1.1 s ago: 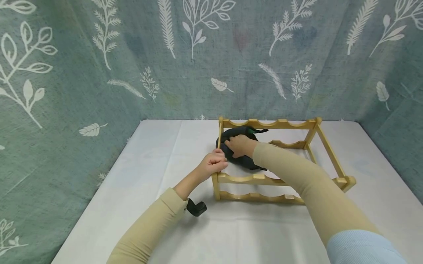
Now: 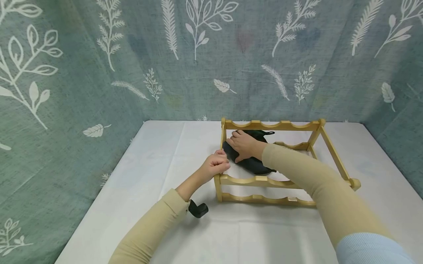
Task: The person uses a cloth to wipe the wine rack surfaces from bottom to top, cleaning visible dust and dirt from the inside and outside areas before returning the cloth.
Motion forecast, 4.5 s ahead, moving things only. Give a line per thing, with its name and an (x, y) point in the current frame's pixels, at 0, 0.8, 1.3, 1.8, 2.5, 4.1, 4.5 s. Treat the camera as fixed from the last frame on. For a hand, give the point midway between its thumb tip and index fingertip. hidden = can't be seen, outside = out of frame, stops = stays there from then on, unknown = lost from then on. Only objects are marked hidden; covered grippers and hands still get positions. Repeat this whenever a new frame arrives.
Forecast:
dark grey cloth: (247, 153) (254, 155) (258, 155) (260, 173) (247, 161) (299, 161) (274, 160)
right hand: (223, 151) (228, 156) (238, 155) (237, 173) (224, 151) (280, 149) (251, 150)

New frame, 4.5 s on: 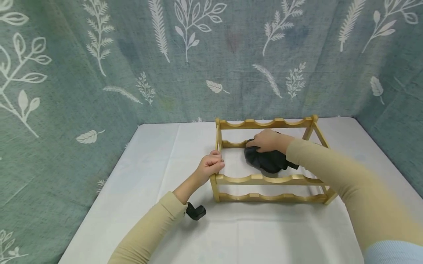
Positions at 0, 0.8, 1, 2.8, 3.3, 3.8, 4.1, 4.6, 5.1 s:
dark grey cloth: (268, 158) (286, 158) (291, 158) (305, 145) (270, 145) (304, 144) (316, 131) (368, 159) (352, 176)
left hand: (211, 166) (210, 167) (210, 168) (211, 167) (209, 167) (211, 167) (211, 166) (216, 174) (209, 173)

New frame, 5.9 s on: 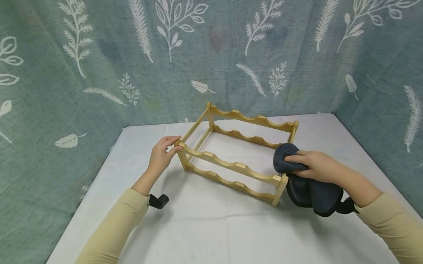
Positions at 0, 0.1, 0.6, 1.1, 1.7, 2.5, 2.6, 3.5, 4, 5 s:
wooden wine rack: (238, 153) (238, 153) (237, 152) (237, 152) (234, 154) (250, 147) (253, 146) (258, 144) stops
dark grey cloth: (308, 183) (307, 187) (286, 201) (268, 210) (301, 177) (314, 185) (315, 187) (260, 202) (248, 214) (271, 212)
left hand: (174, 142) (174, 138) (175, 126) (176, 117) (230, 188) (223, 177) (223, 174) (221, 165) stops
right hand: (281, 167) (277, 171) (255, 184) (237, 189) (280, 154) (291, 161) (293, 163) (245, 197) (225, 199) (255, 198)

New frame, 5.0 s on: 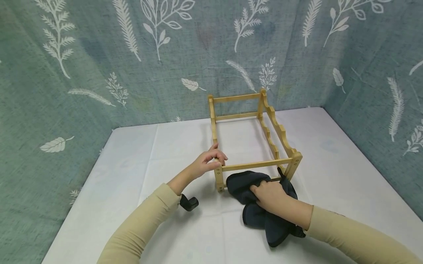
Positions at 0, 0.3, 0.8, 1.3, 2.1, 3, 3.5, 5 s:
wooden wine rack: (249, 142) (249, 142) (250, 141) (249, 141) (250, 141) (250, 141) (249, 143) (236, 146)
dark grey cloth: (264, 207) (282, 204) (282, 207) (244, 210) (289, 205) (292, 193) (237, 192) (246, 190)
left hand: (214, 163) (215, 163) (214, 163) (214, 163) (214, 163) (214, 163) (213, 164) (198, 170)
right hand: (248, 194) (269, 194) (264, 196) (227, 198) (275, 192) (272, 170) (220, 176) (232, 181)

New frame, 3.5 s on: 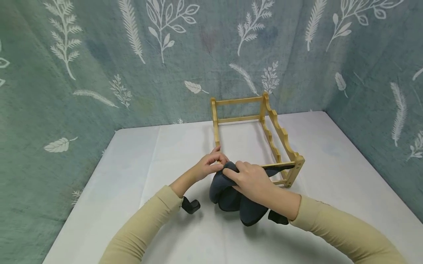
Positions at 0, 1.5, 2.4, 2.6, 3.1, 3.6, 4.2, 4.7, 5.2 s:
wooden wine rack: (251, 145) (239, 149) (239, 148) (238, 148) (234, 149) stops
dark grey cloth: (239, 194) (249, 193) (273, 192) (278, 193) (245, 193) (230, 198) (268, 191) (270, 197) (284, 202)
left hand: (215, 166) (201, 172) (201, 170) (201, 170) stops
right hand: (222, 178) (234, 183) (262, 179) (271, 178) (244, 186) (220, 185) (263, 182) (267, 194) (278, 190)

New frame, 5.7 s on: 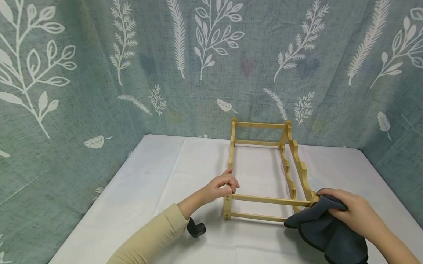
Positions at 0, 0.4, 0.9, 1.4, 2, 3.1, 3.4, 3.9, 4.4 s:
wooden wine rack: (266, 172) (266, 172) (262, 174) (262, 175) (262, 175) (271, 177) stops
dark grey cloth: (328, 230) (327, 231) (322, 236) (324, 237) (327, 241) (301, 254) (284, 254) (317, 236) (348, 201)
left hand: (226, 189) (225, 190) (217, 189) (219, 189) (222, 194) (211, 166) (207, 159) (221, 173) (254, 218)
right hand: (312, 201) (312, 204) (305, 212) (305, 211) (304, 211) (279, 228) (261, 226) (298, 201) (333, 167)

